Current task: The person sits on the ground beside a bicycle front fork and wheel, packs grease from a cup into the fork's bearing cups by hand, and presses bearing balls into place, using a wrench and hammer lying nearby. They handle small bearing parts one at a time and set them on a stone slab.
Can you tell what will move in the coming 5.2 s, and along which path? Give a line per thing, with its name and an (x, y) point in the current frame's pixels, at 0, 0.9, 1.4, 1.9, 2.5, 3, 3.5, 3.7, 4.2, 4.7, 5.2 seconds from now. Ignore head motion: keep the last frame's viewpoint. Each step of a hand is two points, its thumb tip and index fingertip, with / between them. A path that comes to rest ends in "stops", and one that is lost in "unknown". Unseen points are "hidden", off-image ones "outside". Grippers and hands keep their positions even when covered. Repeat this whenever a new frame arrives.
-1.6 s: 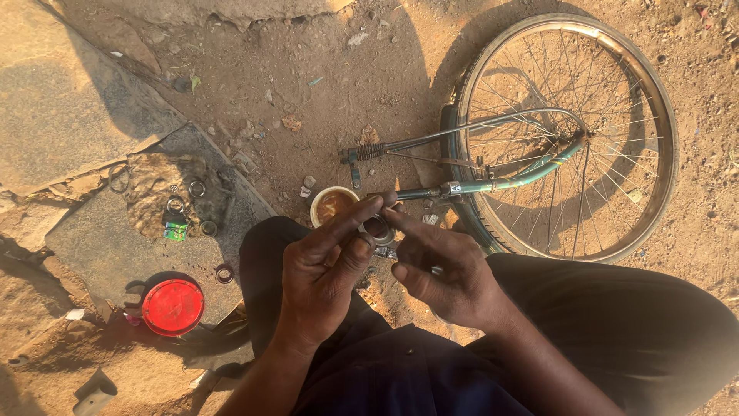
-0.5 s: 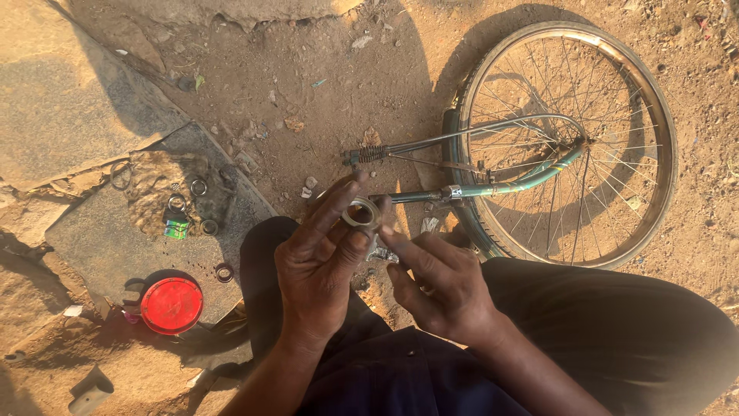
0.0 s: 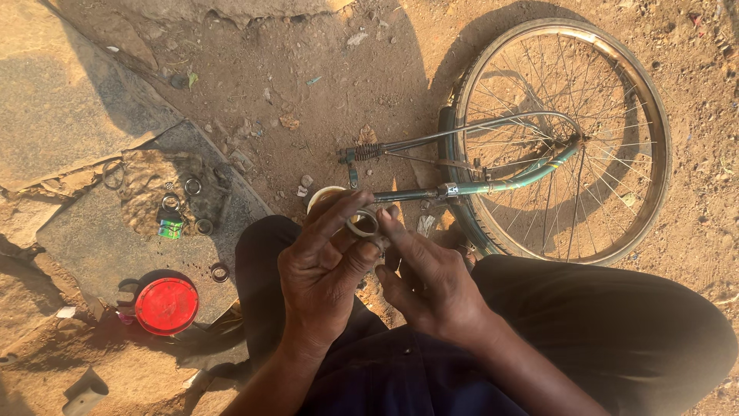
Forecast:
steel bearing cup ring: (363, 222) (368, 221) (239, 206) (203, 210) (199, 208) stops
steel bearing cup ring: (193, 186) (193, 186) (193, 186) (193, 186) (203, 208) (230, 218) (356, 202) (348, 198) (367, 214) (348, 204) (364, 211)
left hand: (365, 242)/(353, 193) (360, 233)/(362, 199) (216, 197)/(229, 189) (197, 203)/(188, 194) (194, 205)/(202, 208) (222, 222)/(225, 200) (344, 212)/(356, 179) (339, 212)/(350, 169) (361, 226)/(361, 177) (340, 223)/(341, 173) (351, 228)/(356, 180)
right hand: (383, 276)/(388, 213) (382, 271)/(385, 205) (401, 259)/(391, 219) (395, 249)/(389, 226) (361, 254)/(350, 224) (358, 238)/(349, 204) (369, 277)/(382, 192) (381, 269)/(376, 215) (385, 290)/(395, 201) (388, 300)/(366, 232) (390, 275)/(397, 201)

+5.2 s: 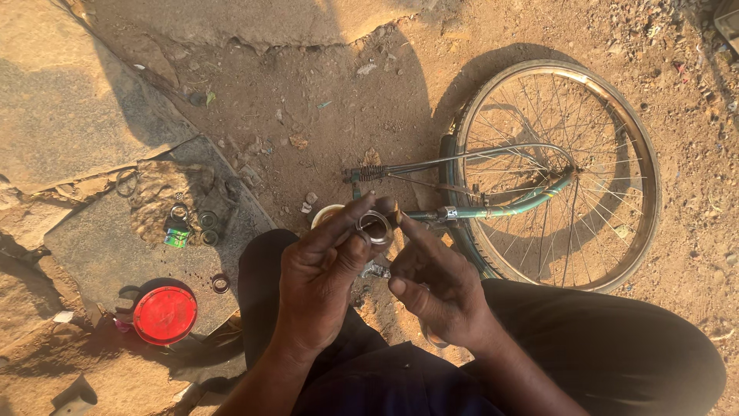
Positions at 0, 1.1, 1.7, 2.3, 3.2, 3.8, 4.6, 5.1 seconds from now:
steel bearing cup ring: (374, 228) (363, 224) (363, 226) (373, 229) (365, 224) (361, 221) (397, 245) (384, 236)
left hand: (362, 242)/(368, 199) (359, 244)/(358, 200) (360, 245)/(356, 195) (365, 244)/(365, 198) (364, 243)/(362, 197) (354, 240)/(354, 196) (387, 265)/(392, 217) (374, 254)/(377, 208)
right hand: (395, 290)/(404, 220) (390, 310)/(380, 251) (393, 306)/(383, 254) (391, 292)/(393, 223) (387, 302)/(390, 223) (392, 308)/(378, 252) (441, 251)/(449, 243) (408, 272)/(404, 217)

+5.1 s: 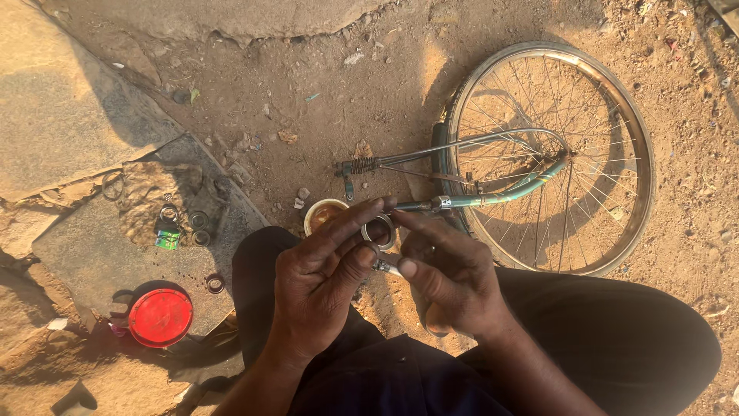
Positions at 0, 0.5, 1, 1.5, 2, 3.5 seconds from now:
steel bearing cup ring: (378, 231) (350, 217) (195, 228) (185, 203) stops
left hand: (368, 250)/(370, 203) (358, 238)/(353, 197) (185, 212)/(202, 211) (172, 210)/(160, 214) (131, 227)/(91, 214) (161, 185)/(170, 186)
right hand: (403, 266)/(397, 211) (367, 282)/(376, 217) (397, 244)/(393, 205) (388, 261)/(387, 238) (364, 253)/(355, 226) unknown

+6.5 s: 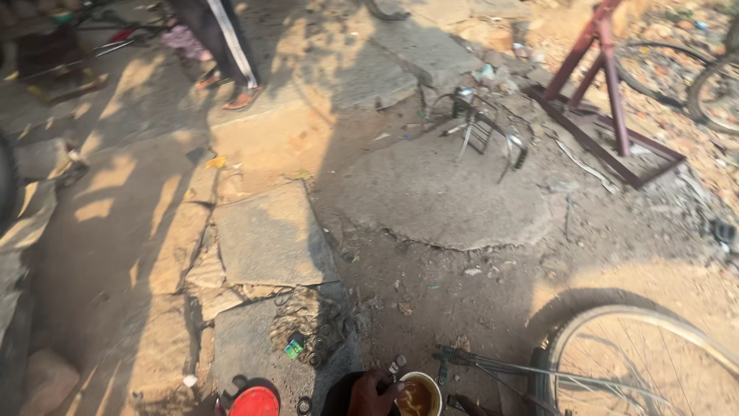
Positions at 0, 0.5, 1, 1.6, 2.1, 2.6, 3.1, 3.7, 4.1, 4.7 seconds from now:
shiny steel bearing cup ring: hidden hidden (444, 354) (459, 377) (460, 378) (454, 370) (469, 390) (471, 389) (461, 370) (479, 382)
left hand: (404, 384)/(392, 376) (388, 364)/(385, 351) (437, 354)/(446, 331) (453, 385)/(461, 356) (456, 384)/(461, 354) (448, 379)/(454, 348) (459, 391)/(468, 362) (462, 394)/(468, 361) (458, 380)/(461, 346) (482, 383)/(484, 353)
right hand: outside/(457, 384) outside/(456, 388) outside/(484, 388) outside/(485, 396) outside/(513, 390) outside/(509, 398) outside/(522, 389) outside/(524, 390) outside/(510, 392) outside/(522, 377)

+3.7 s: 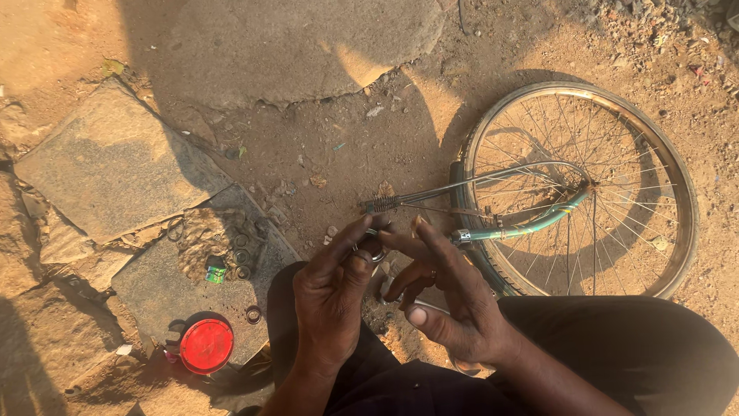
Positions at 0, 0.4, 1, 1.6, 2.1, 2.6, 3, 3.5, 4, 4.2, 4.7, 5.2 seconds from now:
shiny steel bearing cup ring: (369, 246) (352, 232) (372, 235) (369, 240) (356, 233) (363, 239) (373, 240) (354, 223) (362, 241) (357, 237) stops
left hand: (360, 257)/(361, 217) (350, 245)/(348, 205) (380, 234)/(379, 199) (366, 252)/(374, 206) (361, 247)/(356, 207) (360, 251)/(359, 208) (367, 248)/(370, 205) (357, 222)/(363, 185) (357, 253)/(365, 208) (352, 250)/(361, 206) (359, 251)/(358, 208) (351, 251)/(348, 212)
right hand: (417, 320)/(424, 221) (396, 332)/(407, 233) (414, 292)/(423, 206) (430, 308)/(444, 212) (398, 327)/(417, 236) (406, 331)/(419, 238) (409, 322)/(429, 241) (428, 262)/(440, 206) (390, 318)/(400, 235) (391, 314)/(390, 244) (415, 322)/(422, 238) (414, 332)/(408, 243)

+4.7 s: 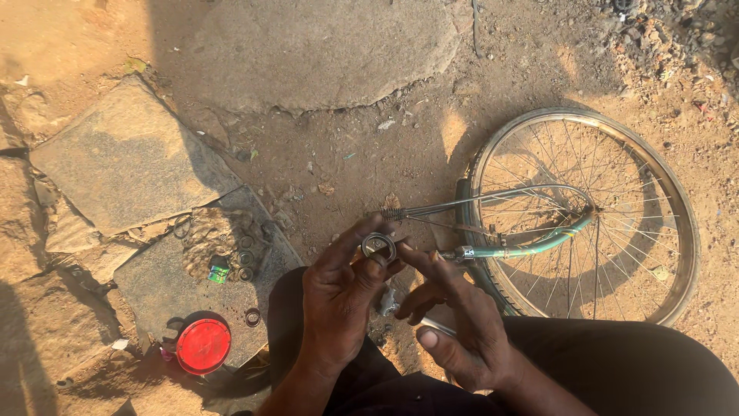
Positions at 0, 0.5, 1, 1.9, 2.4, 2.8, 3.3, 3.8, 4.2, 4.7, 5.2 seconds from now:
shiny steel bearing cup ring: (378, 248) (373, 248) (379, 248) (324, 248) (252, 270) (256, 262) stops
left hand: (374, 262)/(375, 219) (367, 261)/(365, 223) (373, 264)/(375, 225) (297, 236)/(323, 225) (237, 252)/(251, 253) (245, 260)/(236, 259) (323, 288)/(301, 265) (321, 279)/(312, 258) (321, 277)/(312, 258) (321, 277)/(313, 263) (321, 277)/(314, 265)
right hand: (426, 336)/(438, 253) (425, 346)/(424, 258) (434, 328)/(441, 241) (483, 281)/(467, 223) (437, 277)/(438, 258) (429, 301)/(437, 263) (421, 270)/(441, 237) (412, 268)/(403, 254) (414, 265)/(424, 255) (405, 266)/(421, 249) (402, 286)/(420, 256)

